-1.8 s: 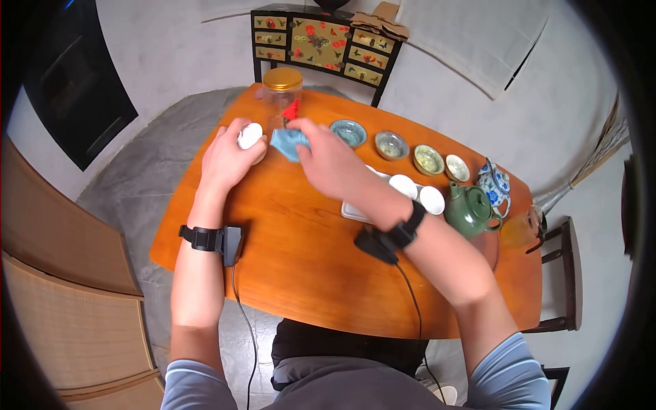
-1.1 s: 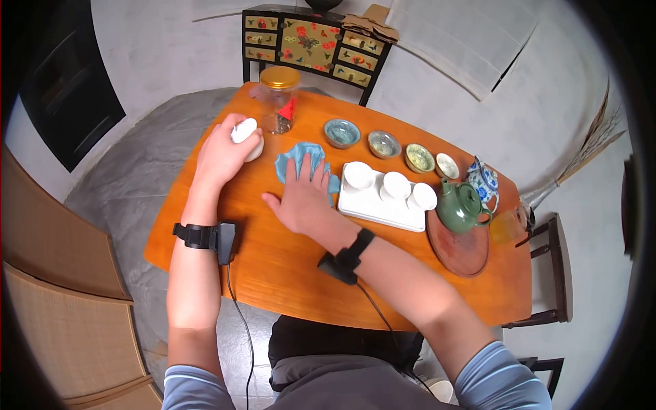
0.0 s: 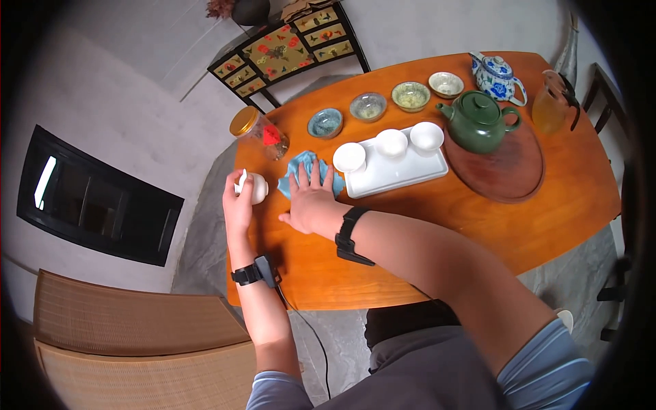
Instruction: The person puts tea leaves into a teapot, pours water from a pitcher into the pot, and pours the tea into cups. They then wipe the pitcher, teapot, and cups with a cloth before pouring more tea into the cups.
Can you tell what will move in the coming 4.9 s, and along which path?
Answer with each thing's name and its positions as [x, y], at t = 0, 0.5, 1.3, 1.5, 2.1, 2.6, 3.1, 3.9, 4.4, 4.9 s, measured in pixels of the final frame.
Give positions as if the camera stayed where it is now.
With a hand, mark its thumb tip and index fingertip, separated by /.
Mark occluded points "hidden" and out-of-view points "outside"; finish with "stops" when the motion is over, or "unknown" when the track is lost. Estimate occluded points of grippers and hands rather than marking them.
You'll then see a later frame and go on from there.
blue cloth: [309, 175] [308, 185] [312, 198] [312, 202] [320, 205] [311, 206] [309, 211] [312, 229] [306, 282] [437, 244]
white lidded tea cup: [252, 187] [250, 187] [252, 186] [253, 186] [254, 186] [255, 186] [253, 186] [233, 179] [251, 188] [300, 161]
left hand: [248, 177]/[243, 172] [246, 177]/[241, 173] [247, 177]/[243, 173] [250, 176]/[245, 172] [252, 176]/[246, 173] [253, 176]/[247, 173] [252, 177]/[246, 172] [241, 175]/[224, 167] [262, 190]/[245, 173] [315, 166]/[294, 148]
right hand: [284, 216]/[296, 174] [290, 233]/[298, 187] [312, 172]/[307, 161] [329, 192]/[331, 182] [344, 211]/[336, 197] [302, 242]/[307, 197] [304, 241]/[302, 204] [302, 255]/[297, 220] [318, 306]/[293, 288] [439, 283]/[420, 251]

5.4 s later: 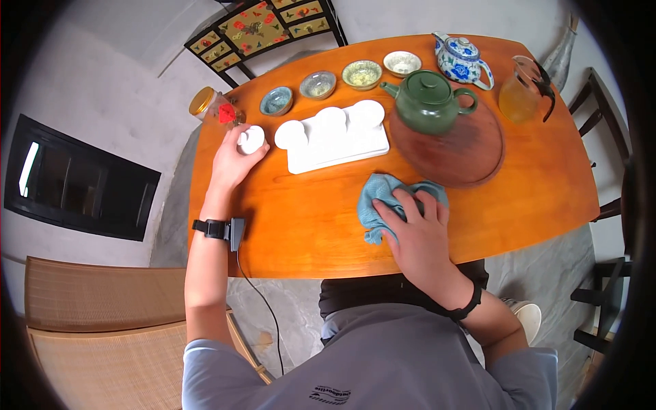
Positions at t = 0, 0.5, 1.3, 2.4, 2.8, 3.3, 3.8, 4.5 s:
blue cloth: [398, 205] [331, 209] [355, 198] [384, 174] [375, 181] [370, 191] [338, 196] [231, 201]
left hand: [265, 148]/[249, 128] [243, 168]/[239, 155] [304, 200]/[310, 181] [350, 148]/[369, 160] [320, 161]/[348, 167] [364, 191]/[344, 159] [309, 193]/[296, 160] [202, 211]/[210, 197]
right hand: [391, 233]/[382, 206] [338, 230]/[322, 215] [362, 218]/[349, 184] [390, 161]/[383, 172] [390, 168]/[376, 169] [388, 197]/[367, 161] [387, 192]/[373, 164] [384, 211]/[371, 203]

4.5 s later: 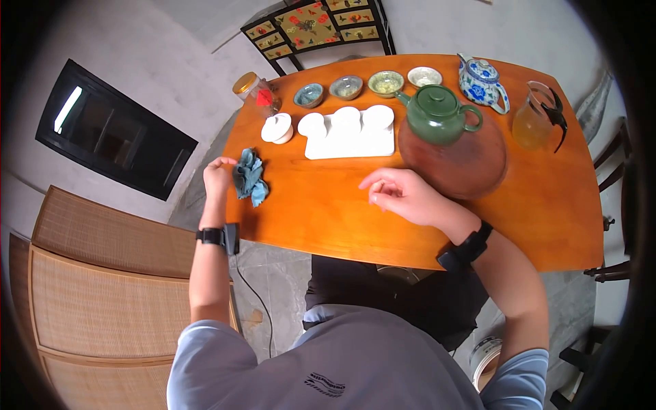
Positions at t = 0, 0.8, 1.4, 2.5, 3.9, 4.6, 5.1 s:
green teapot: [437, 115] [437, 115] [437, 115] [442, 116] [503, 65] [514, 61] [498, 70]
blue and white floral teapot: [480, 83] [480, 83] [480, 83] [480, 83] hidden [455, 77] [432, 113]
floral teapot lid: [483, 70] [483, 70] [483, 70] [483, 70] hidden [452, 64] [431, 99]
left hand: [225, 175]/[235, 165] [369, 178]/[357, 187] [353, 151]/[346, 181] [385, 150]/[368, 179] [503, 89]/[505, 92] [462, 97]/[465, 106] [435, 137]/[437, 147]
right hand: [372, 200]/[363, 191] [376, 183]/[394, 196] [399, 160]/[402, 178] [462, 117]/[467, 128] [521, 83]/[524, 106] [535, 83]/[536, 110] [520, 86]/[526, 117]

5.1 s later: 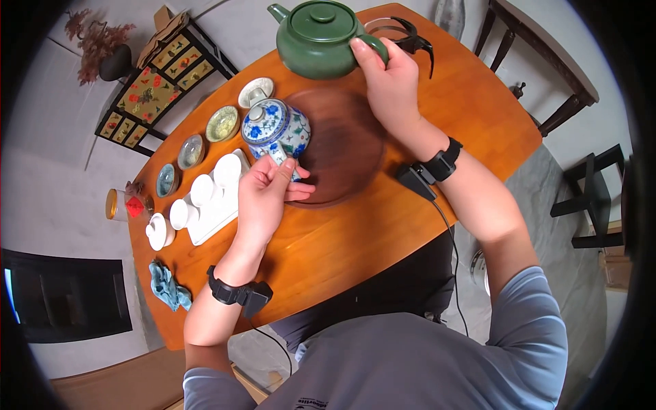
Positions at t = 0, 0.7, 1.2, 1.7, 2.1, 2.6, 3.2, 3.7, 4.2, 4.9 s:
green teapot: [320, 40] [310, 61] stops
blue and white floral teapot: [276, 131] [278, 140] [278, 140] [278, 140] [273, 142] [285, 134] [296, 142] [283, 148] [278, 151] [278, 151]
floral teapot lid: [264, 120] [270, 127] [270, 127] [270, 127] [267, 129] [288, 115] [305, 116] [300, 120] [279, 131] [334, 65]
left hand: [289, 159]/[298, 166] [298, 209]/[288, 201] [303, 216]/[294, 210] stops
right hand: [352, 42]/[377, 71] [337, 58]/[341, 77] [321, 55]/[326, 69] [332, 53]/[336, 44] [270, 167]/[254, 111] [311, 131]/[270, 104] [288, 120]/[270, 114] [276, 121]/[262, 118] [254, 144]/[253, 130] [317, 57]/[295, 70]

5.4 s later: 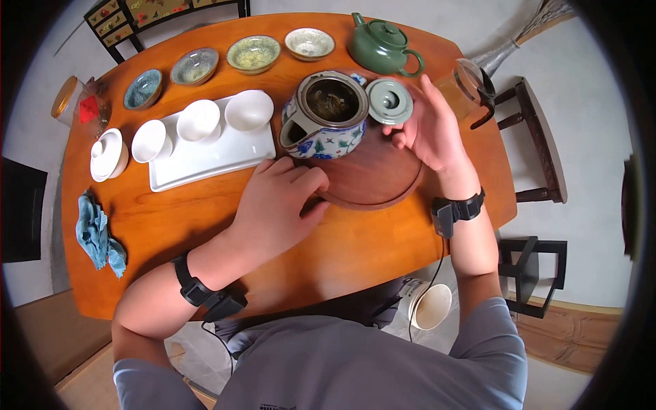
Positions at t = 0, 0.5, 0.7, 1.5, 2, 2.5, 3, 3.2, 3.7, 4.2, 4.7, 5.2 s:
clear tea jar with red label: [84, 109] [84, 109] [85, 108] [89, 106] [86, 107] [102, 128] [262, 183] [287, 255] [359, 174] [317, 118] [292, 50] [289, 34]
gold jar lid: [65, 96] [65, 96] [65, 96] [67, 95] [65, 92] [82, 55] [379, 139] [531, 200] [539, 122] [572, 63] [548, 30] [525, 6]
left hand: [319, 204]/[319, 192] [302, 226]/[308, 229] [114, 107]/[119, 106] [89, 98]/[75, 101] [85, 96]/[73, 97] [156, 148]/[82, 50] [307, 238]/[282, 86] [310, 317]/[313, 128] [279, 211]/[348, 92] [312, 194]/[315, 62] [259, 85]/[312, 10] [279, 80]/outside
right hand: [426, 74]/[379, 85] [417, 80]/[406, 79] [409, 82]/[403, 78] [417, 84]/[413, 73] [420, 86]/[420, 74] [377, 145]/[397, 73] [315, 199]/[287, 71] [369, 225]/[325, 86] [432, 144]/[389, 72] [562, 33]/outside unknown

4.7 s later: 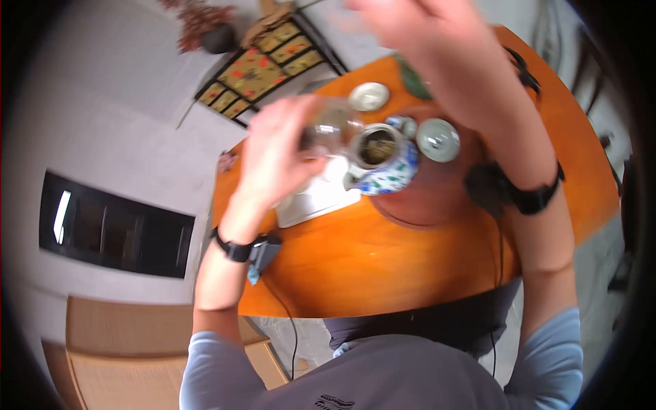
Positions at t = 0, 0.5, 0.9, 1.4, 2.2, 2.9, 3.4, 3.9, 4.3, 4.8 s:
clear tea jar with red label: [323, 130] [309, 127] [299, 137] [342, 140] [336, 140] [332, 141] [306, 117] [338, 146] [329, 175] [206, 148]
gold jar lid: [353, 28] [368, 16] [306, 94] hidden hidden [337, 52] [358, 26] [348, 49] [339, 130] [174, 137]
left hand: [318, 155]/[319, 101] [321, 152]/[291, 97] [333, 165]/[265, 106] [371, 179]/[285, 125] [310, 163]/[302, 119] [295, 149]/[312, 111] [319, 167]/[263, 101] [285, 174]/[310, 105] [363, 217]/[290, 103] [200, 145]/[185, 139]
right hand: [348, 2]/outside [366, 18]/outside [313, 112]/[277, 74] [446, 48]/[419, 10] outside [390, 138]/[331, 48] [354, 33]/[329, 24] [358, 54]/[315, 40] [329, 140]/[299, 103] [355, 46]/outside

